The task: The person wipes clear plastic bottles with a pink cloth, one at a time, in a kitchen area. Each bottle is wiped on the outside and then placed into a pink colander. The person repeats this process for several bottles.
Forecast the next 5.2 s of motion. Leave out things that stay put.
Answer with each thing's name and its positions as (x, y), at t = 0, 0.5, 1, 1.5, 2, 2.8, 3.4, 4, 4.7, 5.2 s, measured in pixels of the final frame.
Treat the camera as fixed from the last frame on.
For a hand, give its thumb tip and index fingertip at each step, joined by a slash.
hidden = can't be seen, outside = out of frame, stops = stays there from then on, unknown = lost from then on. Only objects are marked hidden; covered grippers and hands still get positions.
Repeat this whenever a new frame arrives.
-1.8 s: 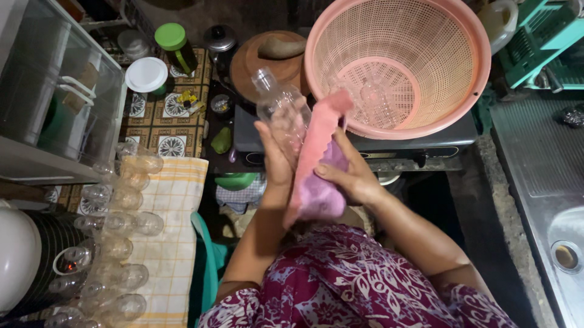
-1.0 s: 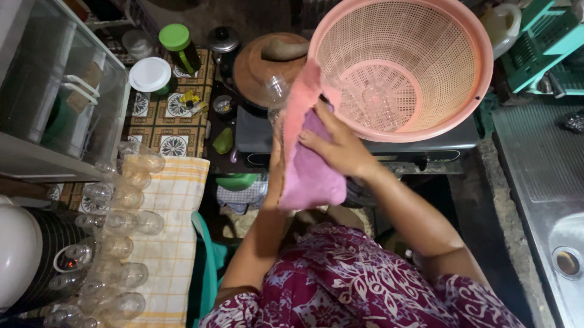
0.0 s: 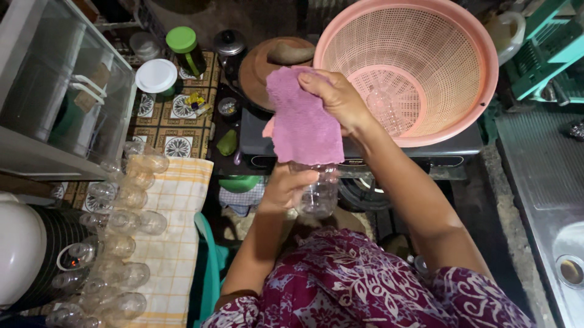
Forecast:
pink and purple cloth: (303, 117) (294, 118) (289, 110) (280, 144) (298, 159) (303, 132) (308, 119) (363, 90) (355, 93) (264, 157)
clear plastic bottle: (312, 164) (303, 157) (306, 158) (280, 136) (278, 129) (282, 118) (290, 108) (358, 109) hidden hidden
left hand: (315, 174)/(321, 139) (327, 168)/(307, 133) (295, 148)/(293, 132) (278, 135)/(295, 122) (272, 124)/(303, 123) (262, 132)/(284, 116) (280, 125)/(287, 106) (284, 129)/(283, 109) (285, 135)/(285, 116) (243, 157)/(232, 147)
right hand: (301, 79)/(287, 74) (290, 83)/(284, 88) (301, 86)/(286, 79) (282, 159)/(284, 111) (310, 188)/(296, 169) (304, 165)/(310, 118) (309, 160)/(316, 104) (356, 107)/(367, 85) (356, 94)/(354, 86) (269, 135)/(233, 132)

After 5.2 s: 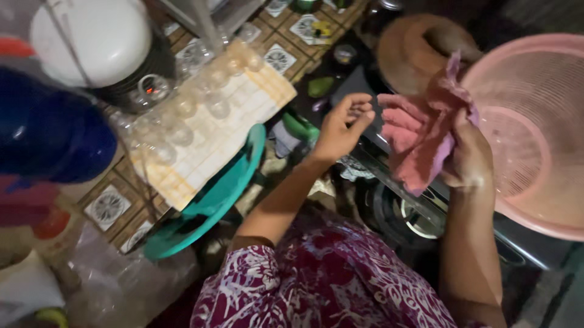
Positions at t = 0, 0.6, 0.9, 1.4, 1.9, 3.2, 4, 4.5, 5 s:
pink and purple cloth: (427, 129) (392, 132) (393, 132) (404, 134) (392, 120) (390, 104) (444, 94) (456, 88) (440, 105)
clear plastic bottle: (212, 100) (212, 100) (224, 109) (320, 111) (368, 120) (370, 132) (393, 118) (400, 121) (390, 135)
left hand: (371, 114)/(368, 98) (221, 108)/(205, 98) (220, 102)/(217, 100) (289, 74)/(284, 70) (370, 69)/(372, 62) (370, 69)/(388, 64) (416, 163)/(409, 92) (426, 175)/(419, 112) (393, 181)/(411, 122)
right hand: (465, 114)/(412, 87) (426, 113)/(380, 92) (425, 116)/(386, 93) (436, 124)/(397, 101) (389, 152)/(389, 126) (373, 135)/(387, 93) (427, 94)/(477, 42) (456, 68)/(466, 41) (447, 82)/(453, 48)

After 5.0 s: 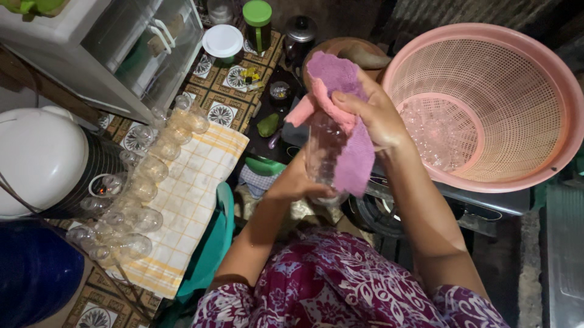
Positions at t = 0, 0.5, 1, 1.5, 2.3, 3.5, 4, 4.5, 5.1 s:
pink and purple cloth: (339, 114) (331, 112) (333, 115) (338, 103) (298, 131) (328, 106) (308, 134) (292, 155) (296, 156)
clear plastic bottle: (326, 146) (323, 140) (324, 155) (317, 135) (294, 117) (309, 138) (299, 124) (287, 107) (295, 119)
left hand: (329, 190)/(329, 133) (342, 180)/(315, 136) (316, 187)/(330, 140) (317, 149)/(299, 111) (288, 134)/(306, 126) (312, 154)/(305, 120) (303, 122)/(304, 99) (277, 119)/(316, 114) (271, 116)/(304, 120)
right hand: (335, 96)/(332, 66) (330, 93)/(327, 70) (342, 91)/(331, 79) (343, 82)/(322, 65) (283, 182)/(278, 131) (334, 79)/(319, 72) (301, 123)/(323, 77) (279, 192)/(283, 137) (300, 185)/(292, 157)

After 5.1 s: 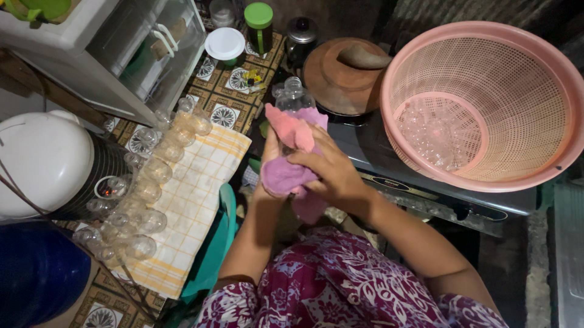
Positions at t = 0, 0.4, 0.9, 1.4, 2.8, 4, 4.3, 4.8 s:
pink and purple cloth: (294, 155) (293, 152) (300, 157) (317, 146) (300, 134) (293, 153) (304, 143) (313, 138)
clear plastic bottle: (293, 118) (293, 120) (291, 123) (324, 169) (307, 151) (293, 130) (297, 138) (308, 158)
left hand: (269, 115)/(302, 119) (300, 160)/(288, 122) (292, 174)/(288, 130) (304, 155)/(324, 154) (303, 146)/(300, 130) (298, 127)/(308, 106) (306, 145)/(303, 125) (332, 157)/(320, 135)
right hand: (299, 185)/(290, 156) (305, 181)/(292, 155) (288, 165)/(282, 117) (305, 115)/(296, 94) (308, 108)/(314, 81) (291, 159)/(294, 114) (295, 118)/(300, 78) (304, 109)/(310, 104)

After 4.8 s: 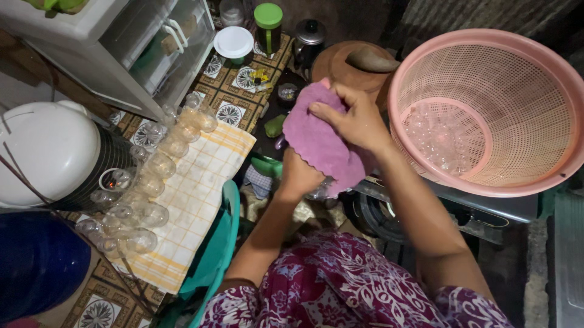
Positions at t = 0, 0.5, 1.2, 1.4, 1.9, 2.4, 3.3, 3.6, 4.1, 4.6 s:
pink and purple cloth: (321, 137) (322, 136) (302, 140) (291, 154) (297, 155) (297, 154) (312, 139) (310, 130) (310, 123) (304, 123)
clear plastic bottle: (316, 157) (316, 158) (294, 125) (284, 117) (273, 114) (270, 113) (304, 130) (311, 143) (306, 153) (300, 150)
left hand: (339, 157)/(328, 134) (329, 155)/(329, 135) (286, 118)/(309, 112) (268, 104)/(305, 101) (246, 101)/(281, 102) (243, 105)/(273, 100) (306, 140)/(292, 116) (323, 171)/(292, 128) (307, 179)/(313, 145) (319, 175)/(295, 126)
right hand: (314, 107)/(319, 103) (324, 95)/(321, 106) (298, 126)/(308, 85) (284, 169)/(287, 125) (308, 168)/(290, 145) (304, 163)/(300, 133) (294, 125)/(304, 81) (295, 108)/(314, 69) (303, 87)/(299, 76) (292, 90)/(292, 70)

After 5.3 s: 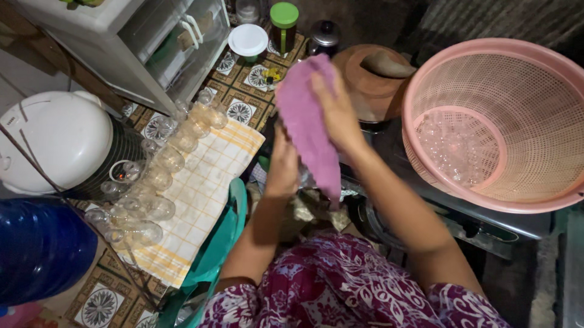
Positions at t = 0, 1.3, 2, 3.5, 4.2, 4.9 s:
pink and purple cloth: (308, 120) (295, 134) (308, 121) (411, 129) (560, 184) (550, 152)
clear plastic bottle: hidden (279, 99) (299, 125) (397, 87) (488, 156) (482, 144)
left hand: (295, 135)/(293, 112) (265, 96)/(297, 94) (303, 136)/(275, 111) (377, 105)/(401, 96) (469, 172)/(495, 178) (445, 158)/(459, 163)
right hand: (317, 81)/(318, 62) (299, 150)/(290, 123) (310, 65)/(299, 73) (396, 144)/(440, 110) (573, 154)/outside (555, 112)/outside

